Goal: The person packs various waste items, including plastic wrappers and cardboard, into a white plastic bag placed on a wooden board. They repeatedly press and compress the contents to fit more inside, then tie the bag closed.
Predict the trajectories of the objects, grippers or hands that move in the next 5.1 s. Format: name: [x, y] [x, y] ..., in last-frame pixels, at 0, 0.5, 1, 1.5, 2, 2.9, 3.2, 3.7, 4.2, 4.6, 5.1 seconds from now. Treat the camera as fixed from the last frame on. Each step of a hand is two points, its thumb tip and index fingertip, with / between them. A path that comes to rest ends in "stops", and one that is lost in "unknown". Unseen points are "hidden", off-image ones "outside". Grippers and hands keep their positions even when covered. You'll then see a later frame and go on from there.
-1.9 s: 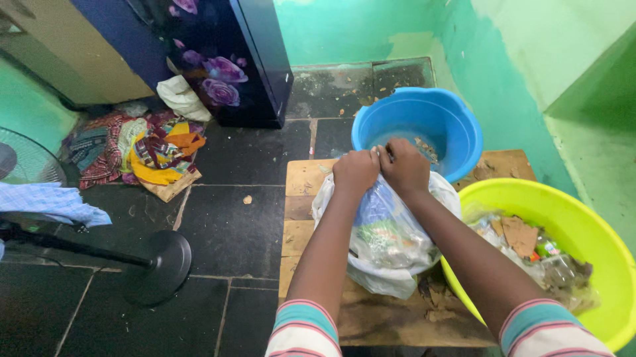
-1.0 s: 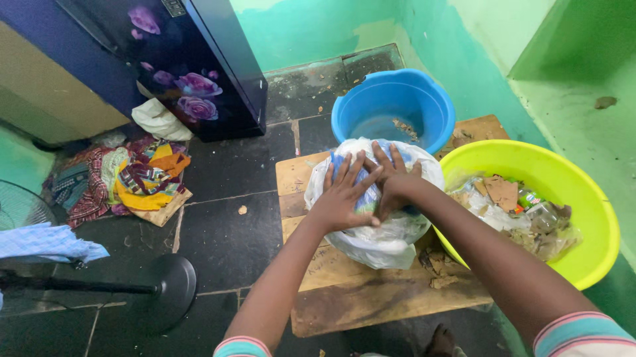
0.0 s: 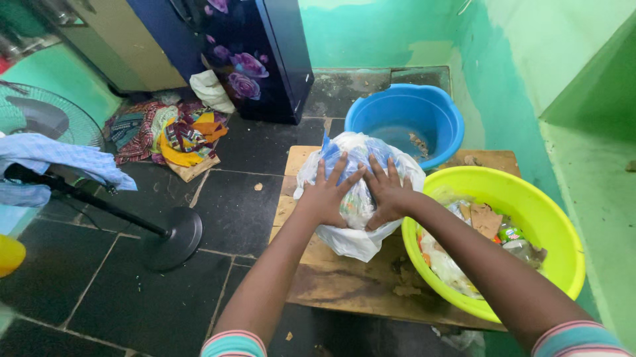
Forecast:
translucent plastic bag: [449, 248] [449, 248] [449, 248] [449, 248] [449, 248] [449, 248] [449, 248] [454, 240] [448, 217] [456, 213] [455, 201]
left hand: [344, 228]/[364, 168] [348, 228]/[365, 171] [344, 189]/[335, 159] [347, 156]/[325, 164] [325, 176]/[313, 155] [374, 179]/[364, 148] stops
right hand: [371, 231]/[361, 163] [368, 228]/[360, 165] [371, 229]/[362, 163] [371, 233]/[362, 169] [373, 233]/[362, 169] [392, 228]/[383, 189] [461, 273]/[437, 229] [458, 239]/[460, 226] [441, 247]/[455, 212] [467, 238]/[461, 232] [495, 189]/[488, 184]

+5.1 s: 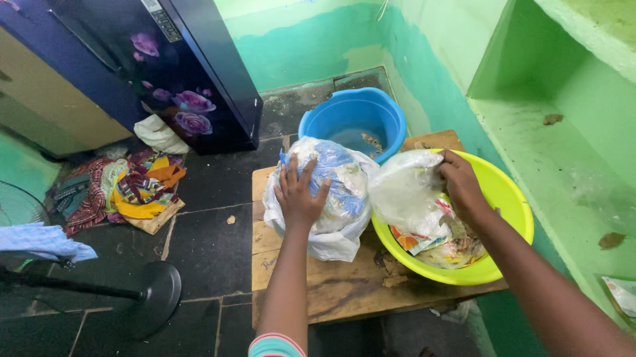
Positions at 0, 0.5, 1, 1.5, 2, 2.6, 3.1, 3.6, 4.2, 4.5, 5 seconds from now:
translucent plastic bag: [405, 188] [324, 164] [331, 173] [340, 175] [315, 171] [303, 186] [303, 195] [312, 213] [318, 209] [319, 205] [314, 207]
left hand: [330, 183]/[314, 161] [324, 190]/[302, 159] [316, 183]/[310, 162] [317, 180]/[309, 160] [310, 181]/[306, 162] [299, 172]/[280, 151] [303, 194]/[287, 149] [314, 231]/[327, 170] [329, 233]/[325, 171] [335, 231]/[316, 174] [307, 226]/[305, 182]
right hand: [438, 170]/[431, 167] [358, 168]/[359, 162] [370, 173]/[366, 151] [340, 175]/[352, 157] [323, 199]/[312, 194] [326, 234]/[297, 212] [337, 229]/[294, 185] [335, 224]/[308, 197] [340, 227]/[312, 197] [344, 225]/[313, 184] [346, 227]/[308, 189]

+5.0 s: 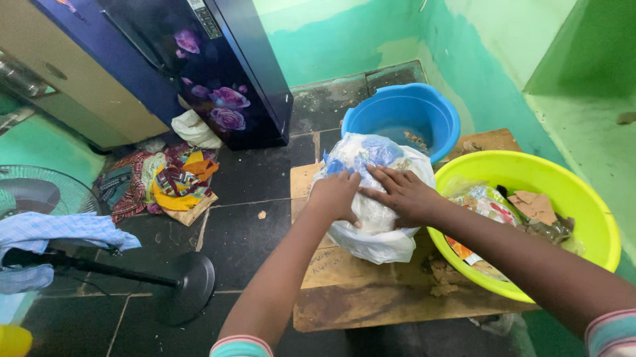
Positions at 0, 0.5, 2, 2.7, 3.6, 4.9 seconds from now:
translucent plastic bag: [371, 208] [373, 215] [363, 218] [364, 211] [385, 207] [378, 209]
left hand: [356, 227]/[354, 181] [358, 231]/[356, 185] [336, 216]/[337, 213] [338, 211]/[337, 203] [372, 227]/[382, 155] [372, 231]/[379, 156]
right hand: [398, 229]/[359, 188] [398, 233]/[360, 197] [388, 235]/[355, 203] [386, 233]/[357, 184] [399, 229]/[390, 168] [490, 237]/[488, 205]

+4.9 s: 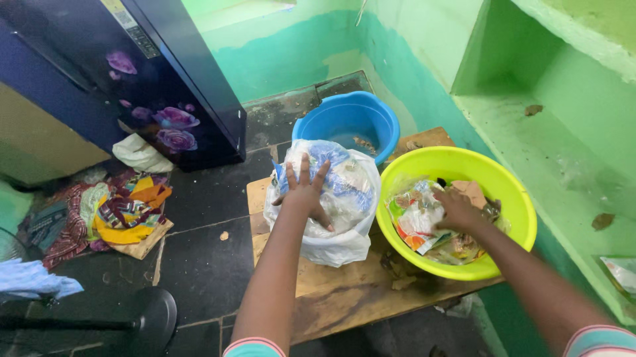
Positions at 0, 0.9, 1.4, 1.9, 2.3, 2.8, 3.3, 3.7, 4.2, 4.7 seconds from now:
small white plastic wrapper: [423, 213] [418, 178] [290, 149] [288, 161] [283, 151] [288, 145] hidden hidden hidden hidden
left hand: [330, 233]/[328, 163] [329, 233]/[325, 162] [334, 233]/[326, 174] [337, 223]/[324, 182] [324, 219]/[303, 187] [291, 146]/[297, 158] [300, 150]/[300, 166] [295, 154]/[299, 152] [305, 154]/[303, 166] [324, 163]/[303, 144]
right hand: [436, 225]/[430, 196] [433, 187]/[422, 179] [301, 165]/[291, 148] [299, 163]/[303, 161] [300, 158]/[299, 156] [298, 161]/[295, 154] [304, 152]/[301, 147] [301, 156]/[304, 157] [303, 158]/[306, 159] [305, 174]/[307, 171]

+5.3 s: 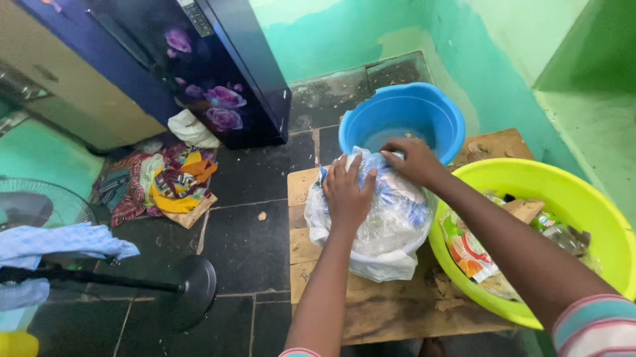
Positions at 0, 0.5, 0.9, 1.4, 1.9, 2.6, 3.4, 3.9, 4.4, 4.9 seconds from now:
colorful food wrappers: [469, 250] [469, 250] [469, 250] [472, 255] [472, 224] [409, 180] [356, 215] [354, 207] stops
left hand: [374, 172]/[359, 154] [368, 172]/[355, 153] [369, 173]/[359, 157] [366, 170]/[357, 155] [365, 169]/[356, 155] [356, 160]/[354, 151] [360, 240]/[333, 195] [353, 254]/[330, 189] [354, 235]/[327, 189] [343, 241]/[335, 225]
right hand: [384, 155]/[383, 151] [483, 242]/[501, 199] [479, 238]/[471, 204] [505, 280]/[470, 235] [490, 233]/[475, 221] [425, 156]/[425, 137] [346, 185]/[341, 158] [383, 186]/[377, 173] [378, 190]/[372, 174] [377, 191]/[372, 177]

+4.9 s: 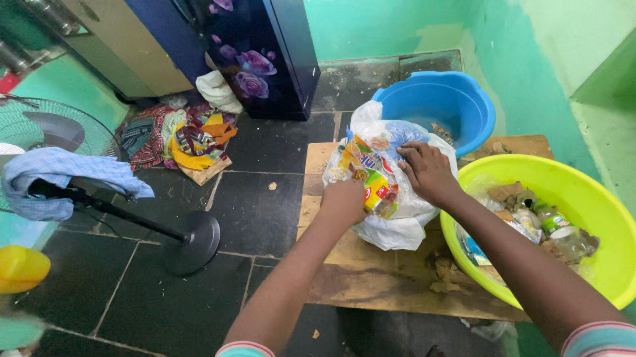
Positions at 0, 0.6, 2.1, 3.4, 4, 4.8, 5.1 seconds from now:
colorful food wrappers: [370, 178] [364, 177] [372, 174] [367, 185] [367, 178] [375, 182] [408, 179]
left hand: [359, 209]/[354, 193] [355, 195]/[357, 192] [362, 199]/[352, 171] [351, 195]/[350, 187] [350, 178]/[349, 139] [384, 224]/[380, 211] [389, 217]/[377, 208]
right hand: [402, 164]/[399, 149] [402, 167]/[400, 152] [402, 164]/[392, 151] [372, 207]/[374, 164] [375, 209]/[376, 164] [390, 206]/[375, 160] [429, 159]/[416, 127]

